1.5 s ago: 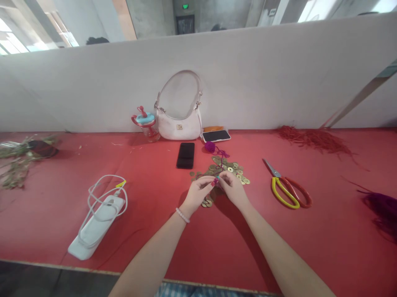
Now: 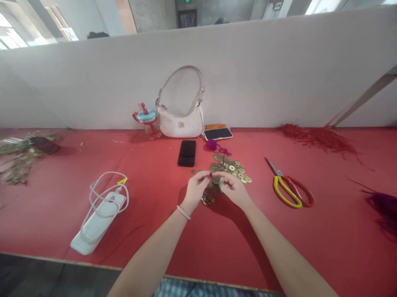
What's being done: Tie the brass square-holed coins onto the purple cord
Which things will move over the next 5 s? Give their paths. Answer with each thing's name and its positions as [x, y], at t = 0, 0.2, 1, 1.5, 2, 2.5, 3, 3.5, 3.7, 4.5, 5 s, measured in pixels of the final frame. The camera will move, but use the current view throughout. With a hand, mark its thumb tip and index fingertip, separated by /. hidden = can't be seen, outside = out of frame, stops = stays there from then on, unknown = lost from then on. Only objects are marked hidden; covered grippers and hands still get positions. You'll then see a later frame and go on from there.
purple cord: [212, 175] [211, 175] [210, 175] [210, 175] [214, 177] [214, 177] [215, 178] [219, 182] [221, 182] [214, 175] [214, 177]
left hand: [210, 177]/[212, 174] [210, 177]/[211, 174] [208, 177]/[210, 173] [209, 177]/[211, 173] [213, 179]/[216, 179] [213, 180]/[215, 180] [214, 179]/[215, 179] [217, 183]/[221, 184] [219, 188]/[224, 189] [211, 181]/[214, 179] [210, 182]/[213, 179]
right hand: [221, 186]/[213, 176] [221, 187]/[212, 176] [222, 189]/[209, 174] [221, 188]/[209, 174] [218, 179]/[213, 177] [217, 180]/[216, 177] [218, 179]/[218, 178] [220, 177]/[218, 177] [220, 176]/[219, 176] [222, 179]/[222, 180] [218, 183]/[217, 187]

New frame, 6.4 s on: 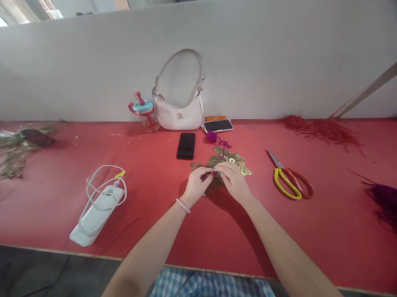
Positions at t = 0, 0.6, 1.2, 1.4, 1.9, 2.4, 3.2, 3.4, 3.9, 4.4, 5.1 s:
left hand: [212, 174]/[215, 173] [212, 174]/[217, 171] [210, 173]/[214, 168] [211, 173]/[213, 169] [210, 171]/[211, 170] [212, 173]/[214, 171] [212, 175]/[215, 170] [212, 174]/[215, 170] [210, 173]/[213, 171] [218, 178]/[220, 178] [220, 179]/[222, 180]

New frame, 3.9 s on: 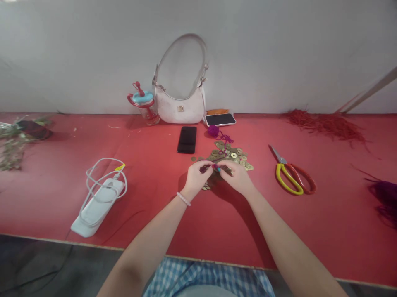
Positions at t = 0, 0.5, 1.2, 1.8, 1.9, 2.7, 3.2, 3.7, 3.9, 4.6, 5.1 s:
left hand: [212, 167]/[215, 165] [220, 172]/[222, 172] [222, 173]/[223, 175] [213, 166]/[216, 164] [212, 165]/[214, 163] [210, 165]/[212, 161] [211, 166]/[214, 162] [212, 166]/[215, 163] [212, 168]/[214, 163] [210, 167]/[213, 163] [213, 168]/[217, 165]

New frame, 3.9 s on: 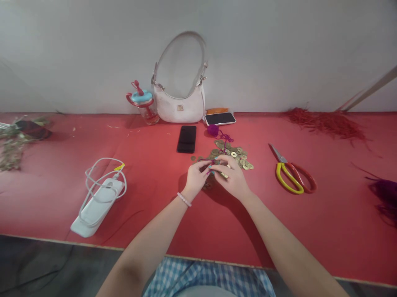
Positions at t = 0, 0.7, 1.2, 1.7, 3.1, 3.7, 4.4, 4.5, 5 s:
purple cord: [213, 163] [213, 165] [216, 164] [218, 166] [221, 166] [221, 166] [224, 169] stops
left hand: [211, 167]/[214, 163] [210, 166]/[213, 162] [213, 167]/[217, 164] [213, 168]/[217, 166] [216, 169]/[219, 167] [216, 168]/[218, 167] [221, 174]/[225, 173] stops
right hand: [217, 171]/[210, 168] [215, 169]/[216, 171] [218, 165]/[217, 165] [222, 166]/[217, 165] [225, 163]/[229, 163] [226, 161]/[230, 162] [224, 162]/[228, 163] stops

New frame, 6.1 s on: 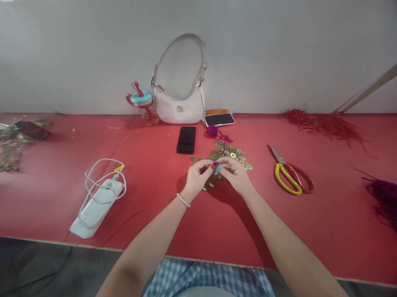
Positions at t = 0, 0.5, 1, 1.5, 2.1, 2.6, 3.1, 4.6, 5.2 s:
right hand: [218, 168]/[218, 162] [220, 168]/[217, 163] [220, 170]/[215, 164] [222, 171]/[214, 164] [224, 175]/[212, 163] [225, 177]/[210, 161] [226, 179]/[210, 162] [220, 165]/[216, 165] [221, 165]/[217, 165]

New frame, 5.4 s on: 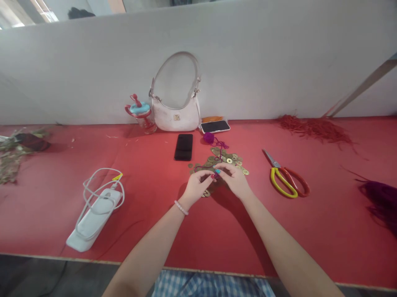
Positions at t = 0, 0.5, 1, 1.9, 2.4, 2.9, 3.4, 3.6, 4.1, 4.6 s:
purple cord: [215, 174] [216, 175] [218, 178] [214, 174] [211, 173] [210, 171] [210, 170] [210, 171] [210, 171] [206, 168]
left hand: [214, 175]/[216, 176] [215, 178]/[218, 177] [218, 182]/[222, 182] [212, 178]/[214, 176] [210, 178]/[212, 175] [208, 176]/[209, 174] [207, 174]/[209, 172] [207, 174]/[210, 171] [209, 175]/[210, 172] [201, 170]/[202, 167]
right hand: [218, 171]/[214, 168] [219, 171]/[217, 168] [220, 169]/[218, 167] [221, 171]/[216, 167] [215, 173]/[213, 175] [214, 174]/[213, 176] [215, 173]/[215, 174] [214, 176]/[212, 175] [214, 176]/[211, 174] [215, 179]/[208, 178]

